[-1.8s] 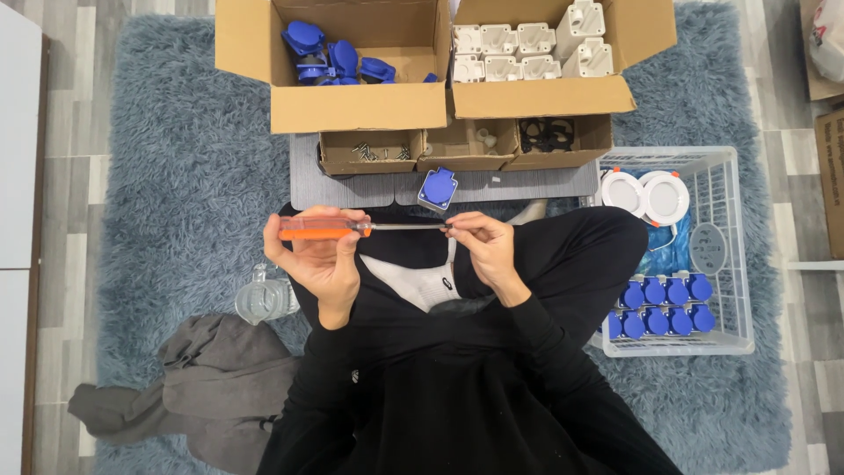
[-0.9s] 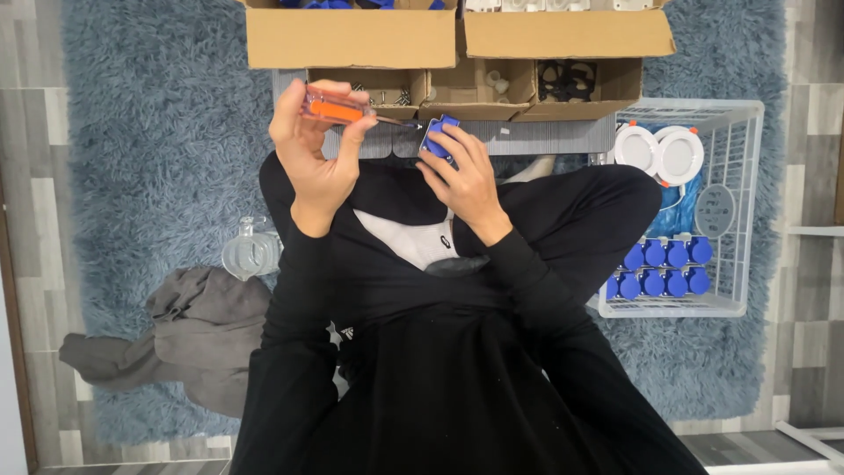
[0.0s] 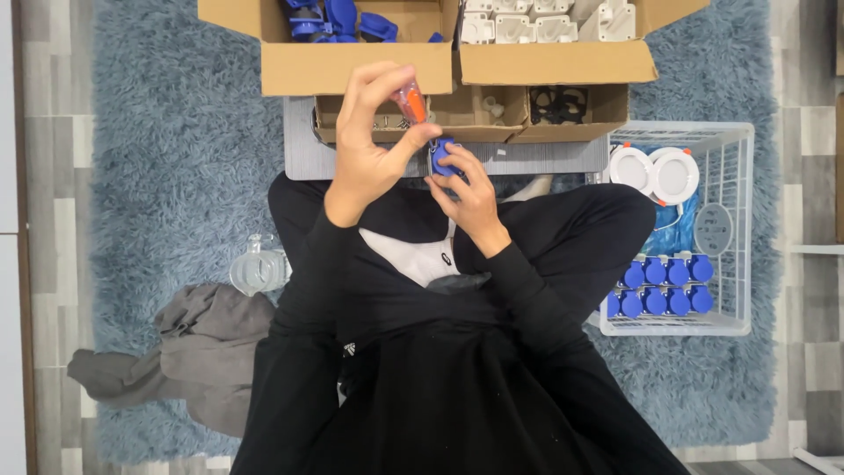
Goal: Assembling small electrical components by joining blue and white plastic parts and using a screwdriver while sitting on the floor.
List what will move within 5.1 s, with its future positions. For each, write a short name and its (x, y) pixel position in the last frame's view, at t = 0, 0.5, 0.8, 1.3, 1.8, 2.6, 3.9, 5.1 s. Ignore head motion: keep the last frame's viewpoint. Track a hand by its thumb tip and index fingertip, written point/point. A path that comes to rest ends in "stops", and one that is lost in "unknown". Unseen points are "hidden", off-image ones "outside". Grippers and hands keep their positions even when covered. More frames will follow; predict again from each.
orange-handled screwdriver: (417, 111) (429, 105) (430, 109) (429, 106) (429, 105) (430, 116) (431, 120) (436, 125)
left hand: (443, 127)/(415, 72) (449, 112)/(434, 67) (427, 100)/(431, 55) (419, 95)/(428, 50) (439, 106)/(438, 63) (416, 100)/(433, 61) (441, 122)/(437, 74) (428, 117)/(442, 77)

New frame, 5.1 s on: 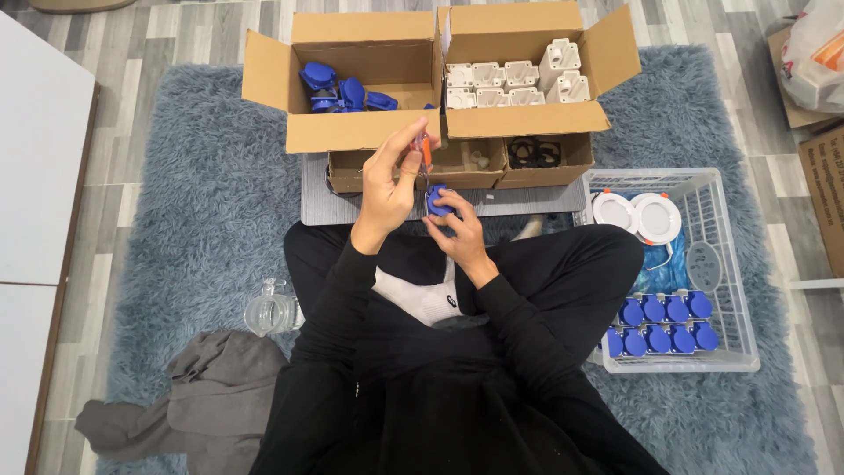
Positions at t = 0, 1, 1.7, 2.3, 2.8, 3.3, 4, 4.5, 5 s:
orange-handled screwdriver: (425, 156) (423, 153) (425, 156) (406, 153) (443, 288) (466, 372) (450, 362) stops
white socket box with blue lid: (439, 202) (441, 201) (439, 201) (440, 201) (441, 201) (443, 206) (447, 250) (436, 274) (439, 272)
left hand: (418, 150)/(427, 119) (431, 154)/(428, 119) (434, 160)/(429, 121) (416, 160)/(390, 110) (453, 309)/(460, 275) (481, 380)/(488, 364) (408, 257)/(426, 253) (419, 268)/(430, 256) (430, 278)/(434, 252)
right hand: (425, 215)/(431, 216) (424, 215)/(430, 216) (425, 216)/(431, 217) (424, 216)/(430, 218) (428, 219)/(434, 217) (430, 219)/(450, 188) (445, 269)/(459, 221) (438, 293)/(441, 250) (439, 288)/(441, 255)

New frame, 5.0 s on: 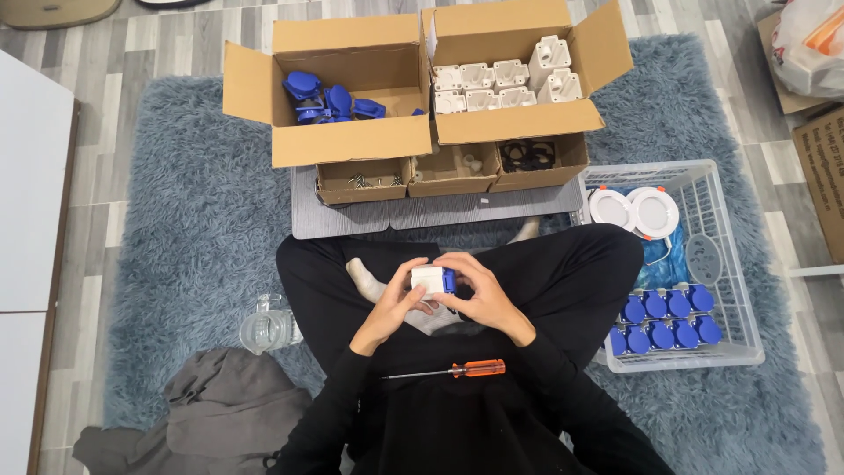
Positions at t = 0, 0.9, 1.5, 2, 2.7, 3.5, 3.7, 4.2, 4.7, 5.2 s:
white socket box with blue lid: (433, 280) (439, 278) (439, 281) (440, 282) (436, 287) (440, 284) (443, 282) (443, 286) (441, 289) (447, 293)
left hand: (424, 287)/(427, 259) (436, 300)/(430, 261) (434, 297)/(428, 261) (432, 292)/(427, 257) (426, 292)/(431, 269) (436, 299)/(432, 263) (440, 305)/(433, 264) (441, 309)/(435, 271) (430, 288)/(436, 270) (445, 312)/(439, 278)
right hand: (434, 296)/(434, 263) (443, 289)/(442, 256) (446, 290)/(443, 262) (444, 299)/(444, 261) (440, 310)/(442, 264) (444, 304)/(446, 265) (449, 296)/(447, 264) (448, 297)/(445, 267) (445, 309)/(442, 278) (459, 293)/(452, 271)

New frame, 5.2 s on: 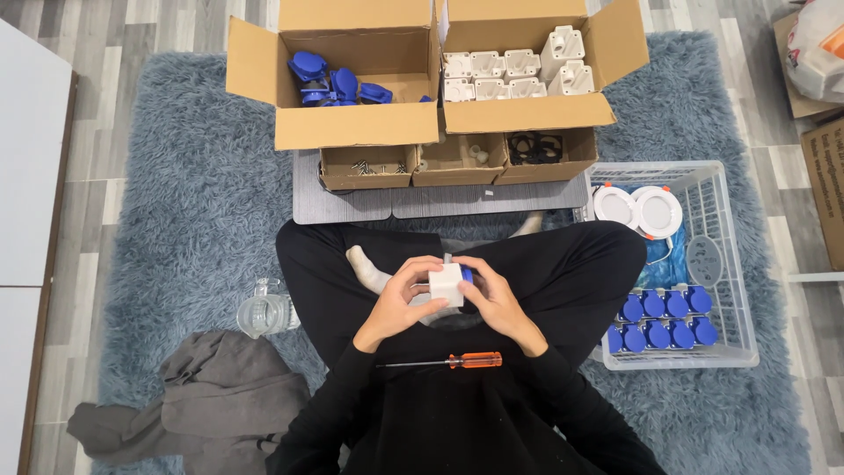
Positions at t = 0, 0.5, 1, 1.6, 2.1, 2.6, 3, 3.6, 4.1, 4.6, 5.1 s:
white socket box with blue lid: (450, 284) (451, 280) (448, 282) (447, 280) (448, 285) (443, 282) (443, 289) (448, 286) (446, 289) (456, 287) (699, 276)
left hand: (447, 304)/(442, 269) (445, 303)/(437, 258) (438, 292)/(440, 268) (443, 300)/(435, 262) (444, 297)/(440, 267) (437, 291)/(437, 269) (433, 287)/(438, 268) (439, 292)/(437, 262) (435, 286)/(442, 268) (448, 294)/(452, 271) (455, 295)/(458, 274)
right hand: (462, 285)/(455, 262) (455, 295)/(457, 258) (448, 300)/(453, 259) (453, 292)/(452, 260) (449, 298)/(449, 267) (448, 297)/(451, 260) (450, 298)/(449, 269) (453, 301)/(454, 265) (450, 308)/(449, 272) (459, 303)/(462, 271) (702, 288)/(728, 265)

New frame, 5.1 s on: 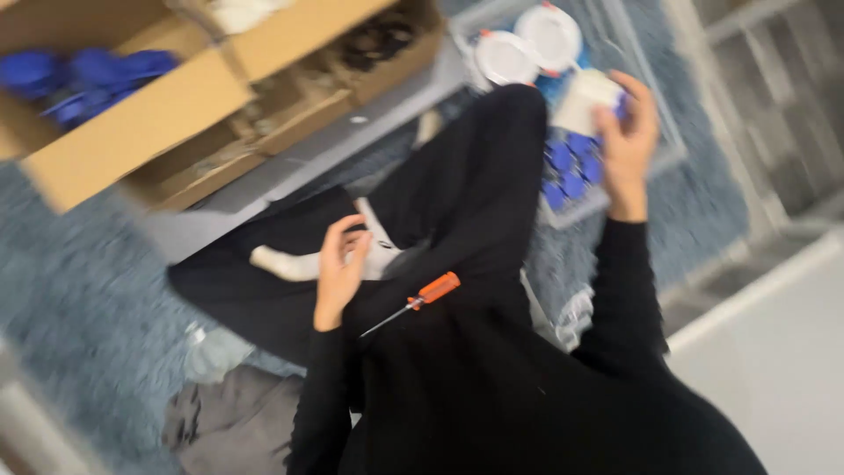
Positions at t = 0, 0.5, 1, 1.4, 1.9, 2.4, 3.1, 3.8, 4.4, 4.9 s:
white socket box with blue lid: (591, 103) (552, 183) hidden hidden hidden hidden hidden hidden hidden hidden
blue socket cover with black core: (148, 66) (148, 66) (148, 66) (148, 66) (148, 66) (140, 64) (18, 98) (269, 194) (295, 175) (299, 171)
left hand: (369, 242)/(361, 219) (357, 241)/(349, 227) (357, 245)/(348, 231) (192, 167)/(169, 142) (163, 75)/(110, 37) (183, 69)/(152, 60) (143, 129)/(24, 64) (310, 202)/(287, 165) (329, 186)/(303, 155) (329, 184)/(304, 153)
right hand: (598, 115)/(615, 77) (529, 163)/(532, 154) (538, 162)/(538, 152) (547, 110)/(553, 94) (479, 116)/(497, 79) (456, 102)/(467, 80) (372, 69)/(367, 52) (342, 55)/(373, 60) (322, 56)/(357, 52) (348, 59)/(354, 47)

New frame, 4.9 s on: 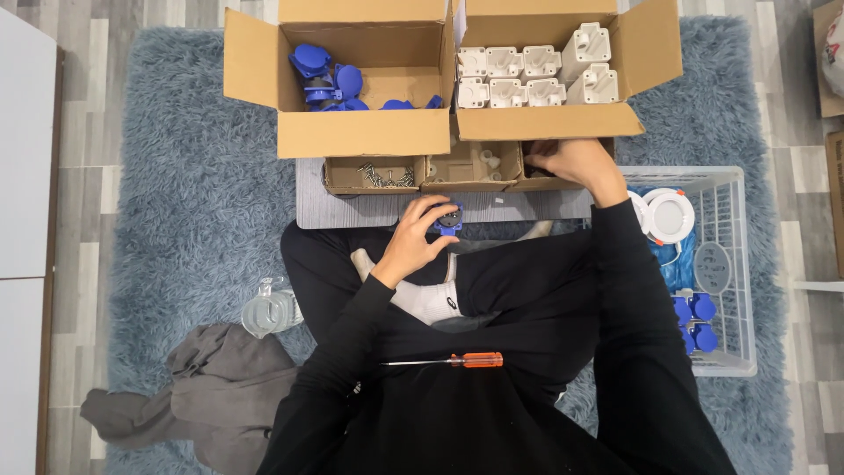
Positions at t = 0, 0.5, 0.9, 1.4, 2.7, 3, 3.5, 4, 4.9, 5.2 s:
black rubber gasket: (538, 158) (555, 157) (538, 199) (468, 236) (459, 240) (456, 234) (449, 209) (449, 210) (446, 216) (445, 218)
left hand: (459, 239)/(458, 207) (461, 234)/(455, 200) (466, 235)/(458, 205) (451, 239)/(455, 230) (446, 244)/(451, 242) (441, 233)/(444, 234) (437, 218)/(442, 218) (438, 217)/(441, 218) (455, 240)/(433, 216) (456, 239)/(432, 207)
right hand: (530, 160)/(536, 153) (548, 162)/(546, 151) (539, 196)/(538, 188) (482, 237)/(480, 223) (473, 241)/(471, 241) (468, 232)/(465, 230) (464, 215)/(459, 214) (460, 216)/(457, 214) (464, 224)/(458, 225) (459, 225)/(455, 225)

